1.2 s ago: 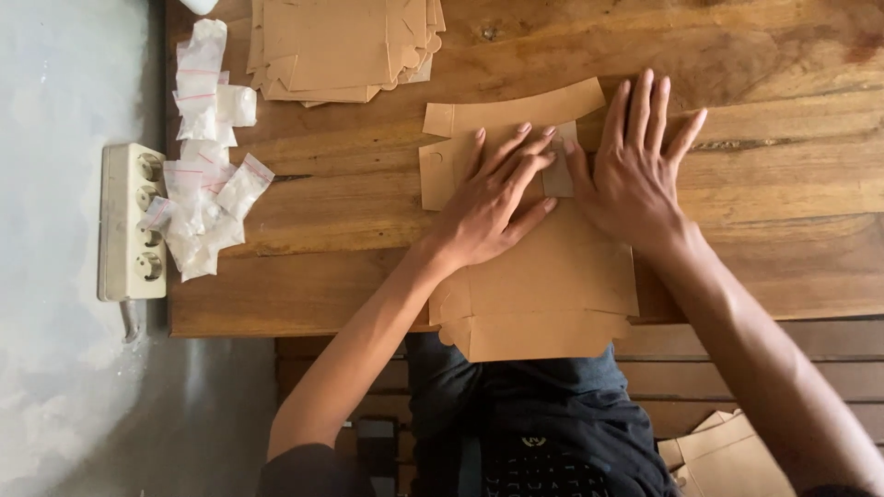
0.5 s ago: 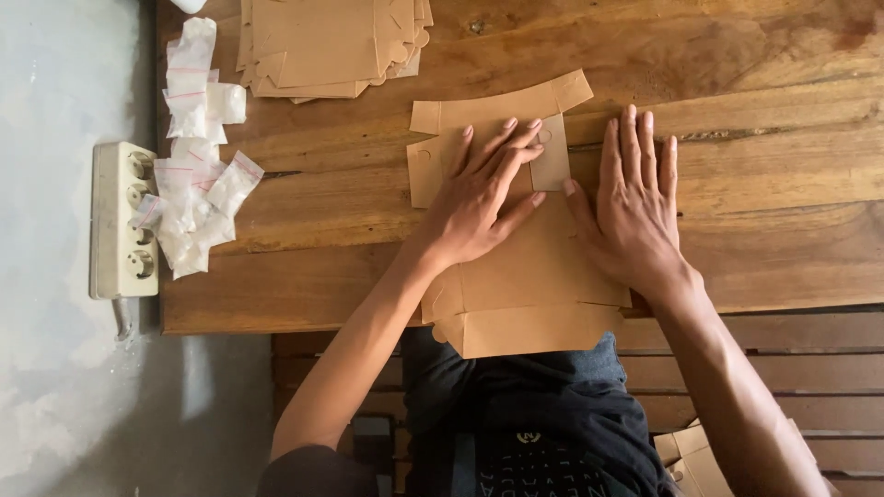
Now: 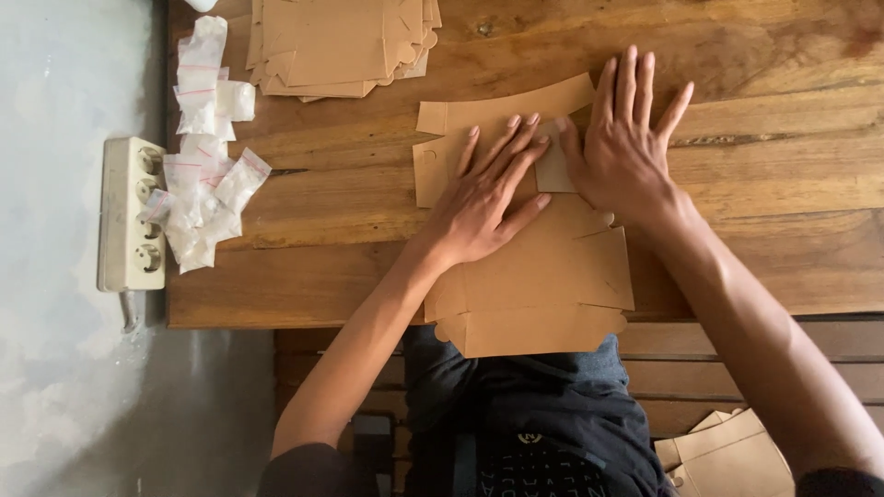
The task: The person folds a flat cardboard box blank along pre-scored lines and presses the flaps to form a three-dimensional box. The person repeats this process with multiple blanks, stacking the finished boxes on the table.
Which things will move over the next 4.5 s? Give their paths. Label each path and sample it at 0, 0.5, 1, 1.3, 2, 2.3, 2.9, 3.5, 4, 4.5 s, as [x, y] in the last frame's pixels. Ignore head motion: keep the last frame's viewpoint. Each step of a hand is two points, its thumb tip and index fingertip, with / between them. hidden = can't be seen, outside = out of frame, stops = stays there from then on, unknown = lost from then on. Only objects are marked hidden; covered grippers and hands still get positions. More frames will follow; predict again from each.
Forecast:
left hand: [547, 198]/[546, 137] [548, 197]/[548, 137] [547, 196]/[547, 135] [547, 197]/[548, 136] [544, 197]/[550, 154] stops
right hand: [560, 118]/[614, 57] [570, 155]/[614, 90] [568, 183]/[615, 115] [564, 133]/[614, 70] [573, 179]/[624, 112] [567, 152]/[624, 87] [564, 136]/[618, 70] [563, 147]/[612, 83] [563, 134]/[607, 69] [574, 186]/[613, 124]

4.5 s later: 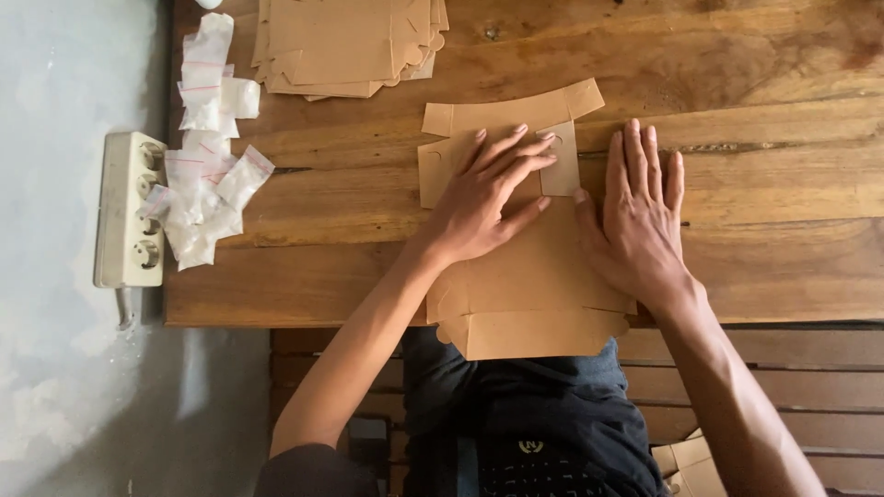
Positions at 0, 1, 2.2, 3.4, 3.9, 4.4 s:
left hand: [546, 202]/[553, 162] [547, 203]/[552, 164] [451, 210]/[417, 159] [454, 144]/[395, 106] [461, 199]/[399, 161] [456, 138]/[392, 102]
right hand: [578, 192]/[618, 131] [570, 186]/[610, 124] [511, 172]/[474, 119] [471, 207]/[478, 159] stops

